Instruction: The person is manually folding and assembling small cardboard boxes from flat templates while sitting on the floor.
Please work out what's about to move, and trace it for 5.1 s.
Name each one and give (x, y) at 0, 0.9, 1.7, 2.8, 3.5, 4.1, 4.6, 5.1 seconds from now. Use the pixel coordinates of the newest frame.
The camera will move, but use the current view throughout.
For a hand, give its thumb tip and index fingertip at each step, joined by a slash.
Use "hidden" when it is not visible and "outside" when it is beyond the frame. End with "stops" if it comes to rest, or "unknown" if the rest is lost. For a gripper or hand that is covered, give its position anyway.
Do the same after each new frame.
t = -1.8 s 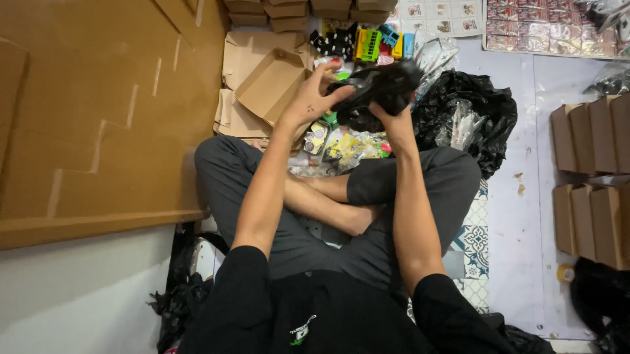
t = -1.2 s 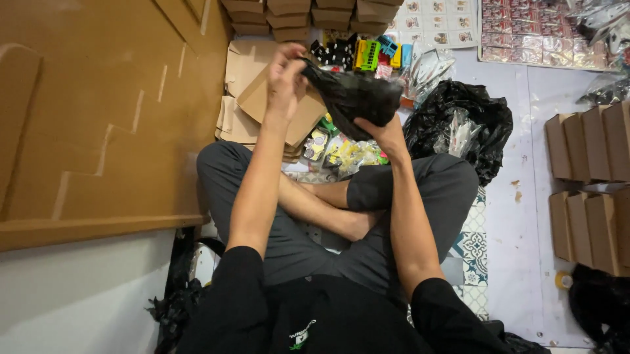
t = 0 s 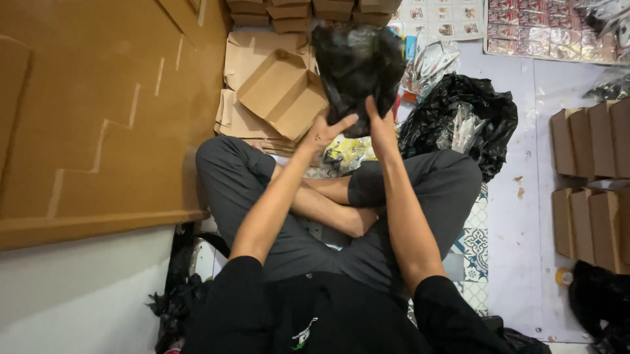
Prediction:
small black plastic bag: (358, 71) (362, 97) (367, 117) (354, 71) (351, 80) (347, 76) (349, 88) (353, 105)
left hand: (357, 119)/(351, 107) (352, 126)/(340, 101) (352, 144)/(356, 114) (331, 102)/(327, 98) (331, 105)/(330, 101) (334, 95)/(300, 79) (350, 118)/(342, 87) (342, 131)/(339, 106)
right hand: (368, 96)/(370, 93) (393, 90)/(407, 79) (367, 94)/(368, 71) (365, 99)/(368, 94) (337, 112)/(354, 93) (344, 111)/(362, 92) (366, 97)/(391, 82) (361, 105)/(369, 80)

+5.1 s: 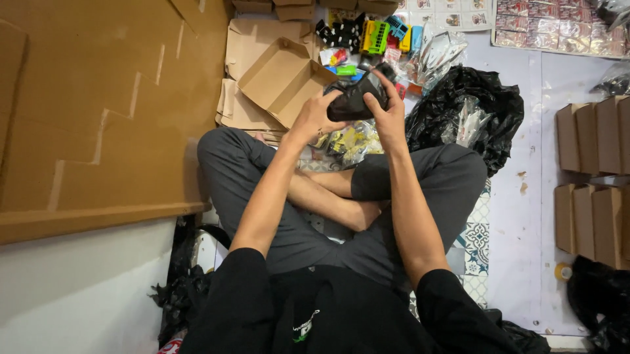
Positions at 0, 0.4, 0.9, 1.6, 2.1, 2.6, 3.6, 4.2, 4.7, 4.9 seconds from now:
small black plastic bag: (356, 98) (351, 102) (347, 101) (344, 101) (344, 96) (345, 100) (346, 99) (348, 99) (352, 99) (346, 97)
left hand: (345, 124)/(343, 99) (334, 119)/(337, 92) (342, 106)/(330, 73) (323, 99)/(316, 66) (328, 93)/(320, 78) (315, 91)/(312, 85) (329, 97)/(322, 84) (339, 100)/(327, 80) (339, 100)/(333, 92) (334, 98)/(325, 84)
right hand: (365, 98)/(373, 72) (353, 119)/(368, 94) (353, 108)/(365, 87) (366, 103)/(370, 85) (351, 106)/(372, 76) (352, 99)/(366, 88) (357, 108)/(363, 91) (364, 92)/(368, 94) (359, 100)/(366, 91) (361, 97)/(359, 94)

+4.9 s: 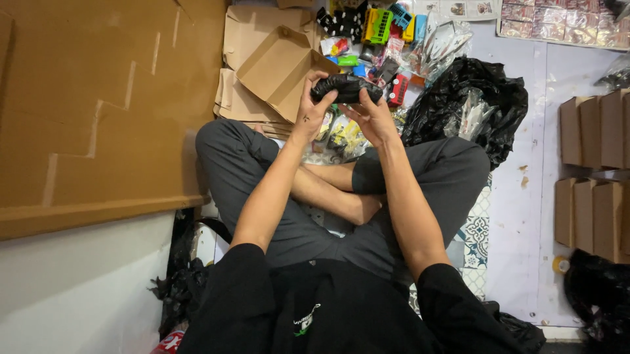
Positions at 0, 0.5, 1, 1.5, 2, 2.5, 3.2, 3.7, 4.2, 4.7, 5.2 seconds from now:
small black plastic bag: (346, 89) (350, 95) (350, 98) (346, 94) (356, 89) (356, 93) (354, 100) (377, 83) (380, 81) (351, 93) (354, 95)
brown cardboard clamshell box: (282, 72) (282, 72) (282, 72) (282, 72) (282, 72) (282, 72) (282, 72) (282, 72) (296, 58) (364, 58) (375, 72)
left hand: (334, 90)/(326, 75) (341, 87)/(344, 70) (350, 112)/(346, 89) (343, 92)/(334, 82) (334, 89)/(323, 84) (335, 91)/(337, 88) (342, 95)/(339, 95) (296, 102)/(271, 82) (275, 102)/(265, 74) (293, 86)/(301, 77) (307, 85)/(332, 85)
right hand: (362, 89)/(361, 86) (359, 89)/(357, 94) (346, 100)/(352, 87) (361, 88)/(356, 96) (374, 85)/(367, 89) (368, 87)/(362, 91) (368, 91)/(357, 97) (396, 74)/(387, 77) (390, 75)/(388, 73) (346, 94)/(354, 83) (349, 90)/(362, 79)

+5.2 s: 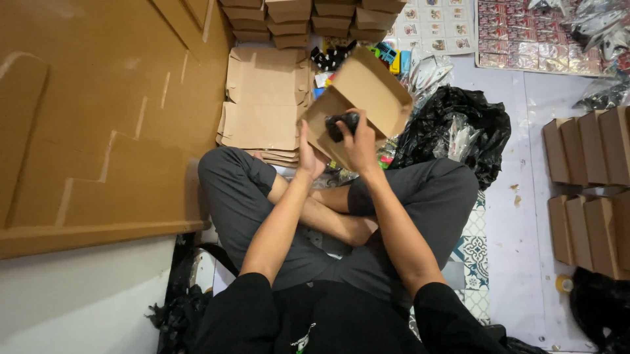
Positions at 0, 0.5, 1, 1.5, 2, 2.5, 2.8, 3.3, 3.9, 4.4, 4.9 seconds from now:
small black plastic bag: (342, 126) (344, 126) (346, 124) (337, 123) (297, 100) (293, 103) (295, 103) (296, 105) (321, 118) (328, 125) (331, 124)
brown cardboard clamshell box: (354, 106) (356, 99) (360, 98) (343, 97) (295, 83) (294, 81) (295, 82) (299, 84) (333, 95) (342, 105) (342, 103)
small packet with round label: hidden hidden hidden hidden hidden hidden hidden (349, 137) (329, 117) (337, 128) (356, 111)
left hand: (299, 118)/(323, 117) (330, 134)/(325, 119) (339, 137)/(324, 122) (344, 142)/(326, 123) (305, 101)/(265, 109) (291, 112)/(279, 112) (290, 113)/(277, 112) (292, 112)/(275, 108) (320, 126)/(299, 109) (329, 133)/(311, 113) (327, 131)/(309, 110)
right hand: (337, 122)/(348, 111) (341, 119)/(354, 108) (343, 116)/(364, 106) (348, 120)/(350, 112) (364, 113)/(362, 104) (322, 158)/(315, 149) (322, 159)/(314, 155) (341, 134)/(338, 129) (338, 126)/(332, 118) (338, 125)/(339, 123) (363, 114)/(371, 96)

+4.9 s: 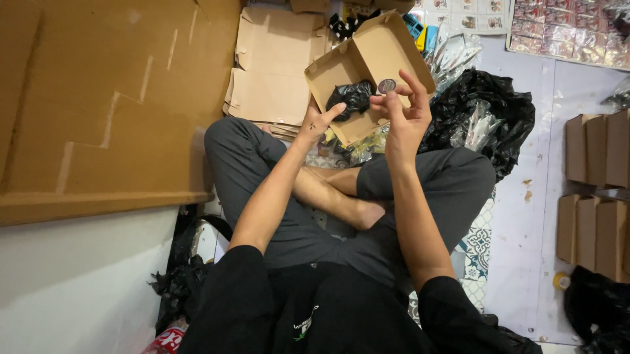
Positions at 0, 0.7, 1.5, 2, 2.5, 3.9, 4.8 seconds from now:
brown cardboard clamshell box: (368, 77) (369, 78) (374, 76) (362, 73) (360, 73) (366, 82) (334, 86)
small packet with round label: (386, 88) (378, 93) (361, 96) (358, 109) (359, 116) (351, 94) hidden
left hand: (346, 107)/(328, 82) (346, 108)/(329, 83) (356, 111)/(336, 88) (347, 102)/(323, 83) (348, 107)/(324, 85) (341, 99)/(320, 84) (310, 82)/(289, 78)
right hand: (393, 92)/(405, 72) (385, 94)/(394, 93) (360, 98)/(366, 86) (406, 85)/(442, 83) (354, 123)/(366, 115) (422, 85)/(415, 92) (347, 133)/(360, 89)

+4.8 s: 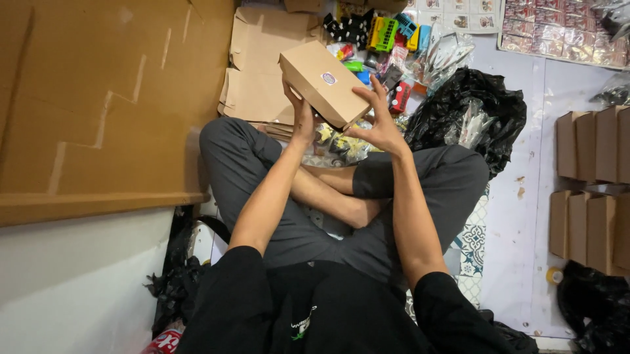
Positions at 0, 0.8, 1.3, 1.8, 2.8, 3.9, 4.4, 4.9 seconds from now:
brown cardboard clamshell box: (326, 85) (351, 87) (356, 80) (346, 83) (290, 64) (294, 77) stops
left hand: (302, 81)/(281, 78) (316, 90)/(303, 63) (320, 91)/(316, 66) (376, 110)/(386, 83) (286, 82)/(258, 89) (341, 102)/(344, 103) (340, 97)/(339, 88) (340, 98)/(339, 90)
right hand: (340, 132)/(352, 87) (402, 92)/(389, 85) (385, 95)/(412, 65) (387, 95)/(398, 78) (380, 96)/(373, 94) (340, 108)/(345, 107) (342, 103)/(344, 103) (343, 107)/(349, 98)

